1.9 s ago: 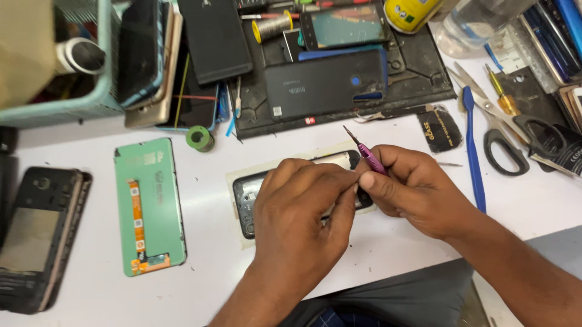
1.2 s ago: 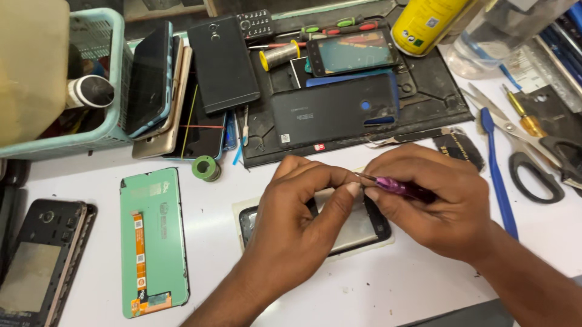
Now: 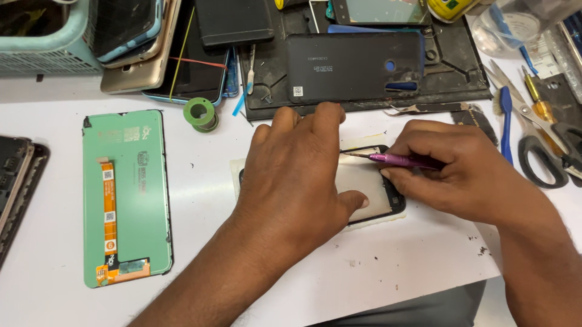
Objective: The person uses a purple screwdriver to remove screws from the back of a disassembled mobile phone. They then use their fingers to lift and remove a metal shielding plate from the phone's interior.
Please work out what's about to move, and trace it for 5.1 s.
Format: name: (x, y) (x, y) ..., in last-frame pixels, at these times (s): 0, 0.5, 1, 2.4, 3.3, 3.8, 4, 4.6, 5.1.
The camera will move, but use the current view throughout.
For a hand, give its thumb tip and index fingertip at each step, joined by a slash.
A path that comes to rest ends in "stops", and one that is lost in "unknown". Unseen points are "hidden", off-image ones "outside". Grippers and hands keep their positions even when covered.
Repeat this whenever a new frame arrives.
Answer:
purple screwdriver: (398, 161) (421, 161) (399, 190) (520, 99) (441, 140) (413, 148) (417, 135) (428, 138) (408, 161)
left hand: (362, 205)/(337, 128) (363, 206)/(338, 139) (364, 206)/(339, 141) (372, 218)/(369, 173) (369, 220)/(369, 171) (381, 186)/(379, 159) (384, 168)/(388, 151) (404, 171)/(401, 155) (368, 197)/(359, 150)
right hand: (395, 177)/(397, 166) (413, 174)/(400, 156) (409, 198)/(395, 173) (511, 109)/(493, 94) (425, 146)/(412, 148) (372, 160)/(419, 161) (389, 170)/(410, 133) (415, 160)/(427, 126) (429, 169)/(422, 141)

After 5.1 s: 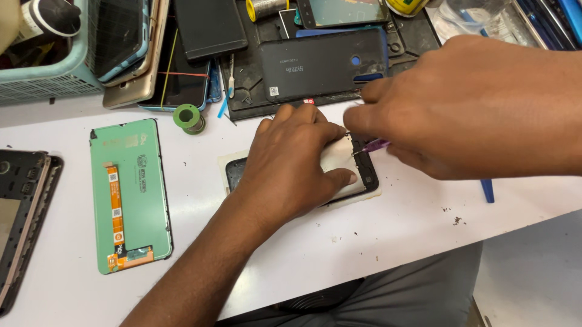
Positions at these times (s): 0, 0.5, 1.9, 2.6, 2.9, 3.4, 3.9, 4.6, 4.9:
purple screwdriver: (378, 144) hidden (530, 24) (465, 56) (446, 64) (467, 54) (377, 132) (372, 129) (368, 131)
disassembled black phone with silver plate: (302, 175) (303, 178) (296, 182) (295, 185) (296, 182) (299, 184) (302, 185) stops
left hand: (349, 182)/(338, 140) (347, 185)/(342, 140) (342, 192)/(329, 141) (341, 195)/(329, 149) (341, 194)/(329, 143) (344, 197)/(333, 152) (343, 197)/(336, 151) (347, 193)/(342, 155) (349, 192)/(346, 164)
right hand: (397, 149)/(389, 125) (403, 134)/(391, 129) (514, 29)/(515, 15) (455, 71)/(455, 58) (445, 80)/(446, 66) (453, 72)/(454, 78) (364, 147)/(369, 142) (362, 149)/(358, 138) (360, 151)/(356, 137)

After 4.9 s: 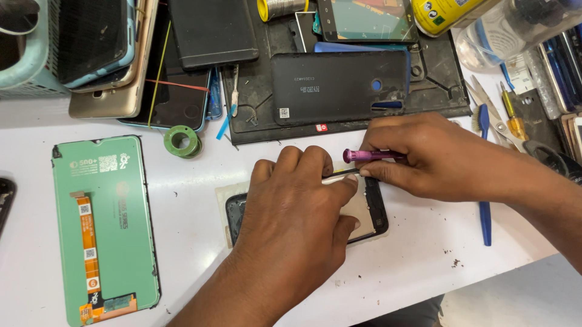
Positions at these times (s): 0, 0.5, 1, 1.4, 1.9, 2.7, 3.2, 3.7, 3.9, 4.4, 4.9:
purple screwdriver: (376, 155) (381, 150) (371, 157) (377, 147) (378, 144) (378, 141) (379, 141) (488, 125) (441, 145) (418, 149) (417, 145)
left hand: (353, 225)/(352, 193) (351, 226)/(351, 193) (351, 227)/(350, 194) (352, 226)/(351, 193) (353, 225)/(351, 195) (353, 227)/(352, 195) (349, 225)/(350, 189) (344, 225)/(346, 188) stops
right hand: (366, 176)/(362, 159) (372, 171)/(362, 160) (365, 177)/(357, 159) (367, 172)/(362, 161) (366, 168)/(358, 162) (364, 170)/(365, 165) (362, 163)/(359, 156) (477, 124)/(434, 130) (417, 149)/(403, 144) (390, 157)/(382, 151) (393, 146)/(383, 149)

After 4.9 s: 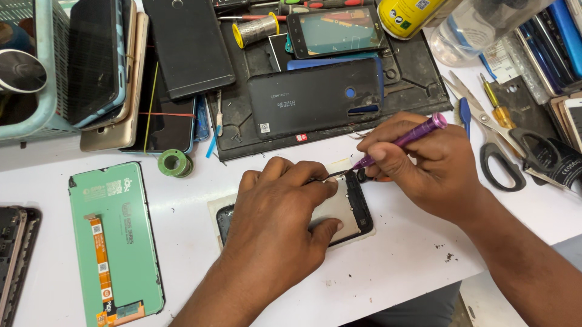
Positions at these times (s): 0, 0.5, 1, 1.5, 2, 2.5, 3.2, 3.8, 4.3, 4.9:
purple screwdriver: (397, 144) (394, 143) (384, 137) (370, 130) (380, 137) (372, 136) (362, 156) hidden hidden hidden
left hand: (335, 230)/(331, 191) (335, 230)/(334, 189) (335, 228)/(334, 187) (336, 225)/(335, 185) (334, 223)/(334, 184) (353, 168)/(345, 155) (342, 207)/(326, 170) (342, 207)/(328, 172) stops
right hand: (373, 148)/(367, 151) (362, 155)/(368, 148) (334, 138)/(373, 159) (350, 156)/(348, 154) (329, 153)/(381, 165) (325, 154)/(360, 162) (390, 146)/(431, 136) (379, 154)/(384, 139) (367, 164)/(374, 139) (387, 160)/(403, 151)

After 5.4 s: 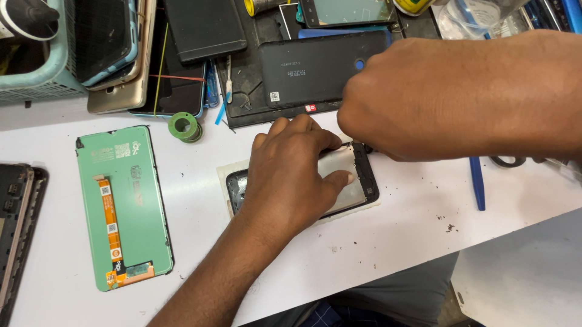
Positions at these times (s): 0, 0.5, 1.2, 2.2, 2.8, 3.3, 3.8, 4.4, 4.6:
purple screwdriver: hidden hidden (411, 96) (515, 23) (441, 40) (466, 28) (388, 134) (366, 209) (385, 182)
left hand: (348, 183)/(336, 148) (349, 182)/(336, 149) (346, 179)/(333, 140) (264, 235)/(222, 155) (271, 234)/(229, 157) (273, 234)/(229, 155) (298, 244)/(300, 218) (294, 237)/(287, 194) (292, 232)/(278, 178)
right hand: (402, 133)/(414, 126) (398, 134)/(408, 128) (414, 111)/(397, 96) (489, 31)/(476, 43) (438, 64)/(443, 56) (456, 42)/(467, 52) (383, 155)/(387, 154) (367, 216)/(356, 194) (372, 193)/(377, 186)

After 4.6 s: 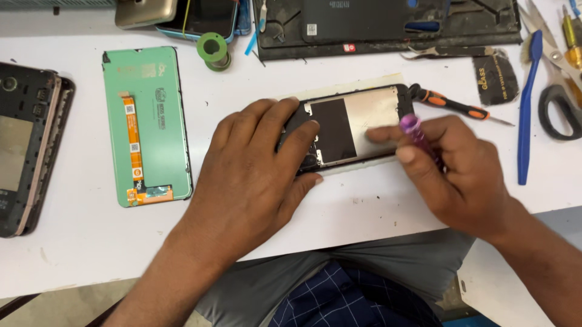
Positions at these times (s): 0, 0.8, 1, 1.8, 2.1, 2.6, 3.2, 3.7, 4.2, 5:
purple screwdriver: (422, 142) (447, 103) (443, 102) (432, 121) (431, 126) (467, 107) (452, 132) (413, 181) (406, 88) (400, 112)
disassembled black phone with silver plate: (338, 131) (346, 109) (346, 105) (343, 109) (343, 113) (338, 125) (336, 126) (339, 140) (342, 130) (349, 139)
left hand: (315, 182)/(309, 122) (326, 141)/(318, 110) (333, 136)/(323, 109) (332, 142)/(325, 116) (323, 149)/(323, 130) (307, 176)/(318, 155) (354, 190)/(357, 150) (332, 178)/(306, 109) (283, 151)/(283, 74) (323, 181)/(298, 109)
right hand: (405, 153)/(412, 147) (421, 109)/(435, 93) (416, 104)/(433, 89) (411, 116)/(428, 107) (410, 124)/(430, 117) (448, 121)/(446, 117) (432, 139)/(430, 130) (408, 179)/(413, 170) (381, 116)/(382, 110) (391, 118)/(388, 96)

